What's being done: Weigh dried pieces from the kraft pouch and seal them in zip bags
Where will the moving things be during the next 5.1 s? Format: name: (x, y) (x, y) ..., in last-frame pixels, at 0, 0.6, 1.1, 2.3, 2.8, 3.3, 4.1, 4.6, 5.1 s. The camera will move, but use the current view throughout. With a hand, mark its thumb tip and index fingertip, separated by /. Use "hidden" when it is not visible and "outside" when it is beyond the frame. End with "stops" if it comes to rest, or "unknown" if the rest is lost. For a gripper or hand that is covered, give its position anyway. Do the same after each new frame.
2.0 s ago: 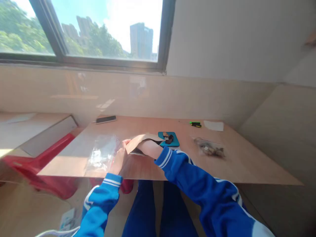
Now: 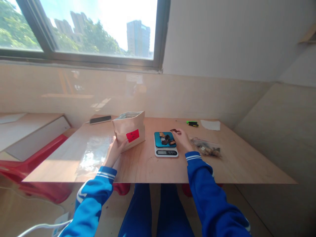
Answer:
kraft paper pouch with red label: (130, 131) (130, 130) (135, 135) (137, 143) (138, 144) (137, 143) (138, 137) (138, 137) hidden
dried brown slice: hidden hidden hidden hidden hidden hidden (161, 125) (159, 137) (158, 138)
left hand: (126, 141)/(121, 138) (127, 146)/(121, 140) (127, 149)/(123, 142) (125, 154)/(126, 145) (124, 154)/(127, 146) (124, 154)/(127, 146) (127, 149)/(125, 144) (127, 150)/(124, 144) unknown
right hand: (173, 132)/(173, 132) (178, 128)/(175, 128) (157, 128)/(150, 130) (146, 144)/(142, 144) unknown

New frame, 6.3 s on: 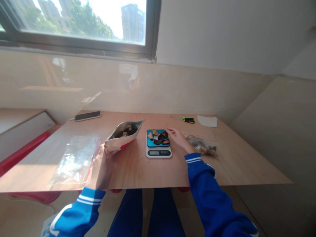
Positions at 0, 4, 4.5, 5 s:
kraft paper pouch with red label: hidden (129, 146) (129, 147) (125, 141)

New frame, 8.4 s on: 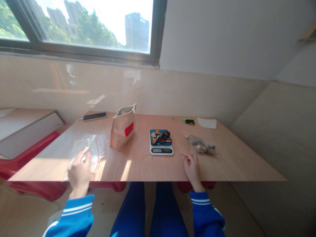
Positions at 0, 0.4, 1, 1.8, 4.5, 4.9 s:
clear zip bag: (84, 153) (139, 158) (135, 165) (136, 168) (139, 158) (140, 157)
handful of dried brown pieces: (163, 138) (163, 138) (163, 138) (167, 136) (140, 161) (141, 159)
dried brown slice: (154, 135) (154, 135) (154, 135) (154, 135) (166, 130) (155, 128)
left hand: (93, 153)/(91, 149) (138, 166)/(139, 158) (125, 161)/(125, 162) (126, 159)/(126, 160) (128, 150)/(128, 148) (129, 147)/(130, 147)
right hand: (185, 157)/(180, 155) (146, 160)/(142, 157) (160, 141)/(162, 131) (164, 137)/(165, 135) (165, 129)/(165, 126) (155, 132)/(157, 122)

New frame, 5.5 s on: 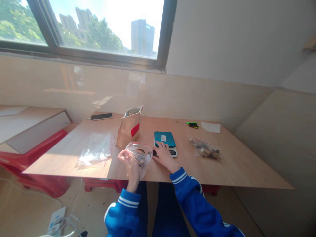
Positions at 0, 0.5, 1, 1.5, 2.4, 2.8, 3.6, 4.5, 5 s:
clear zip bag: (143, 158) (140, 160) (156, 162) (152, 172) (160, 171) (160, 171) (159, 173) (158, 170) (158, 170)
handful of dried brown pieces: (144, 160) (141, 161) (157, 164) (156, 175) (163, 175) (162, 176) (161, 177) (160, 174) (160, 173)
right hand: (153, 157)/(152, 151) (151, 151)/(151, 137) (168, 158)/(165, 152) (169, 162)/(164, 156) (181, 162)/(171, 160) (181, 161)/(176, 161) (182, 162)/(178, 161) (178, 161)/(174, 160) (177, 162)/(174, 159)

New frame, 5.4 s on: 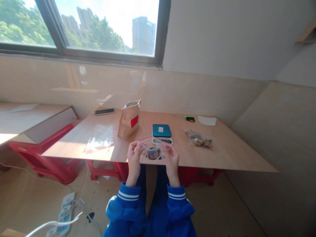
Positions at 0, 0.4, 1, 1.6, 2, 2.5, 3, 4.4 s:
right hand: (165, 145)/(163, 144) (170, 144)/(166, 147) (170, 145)/(166, 146) (168, 145)/(164, 147) (169, 145)/(165, 146) (170, 145)/(166, 147) (173, 145)/(167, 146) (164, 146)/(163, 147)

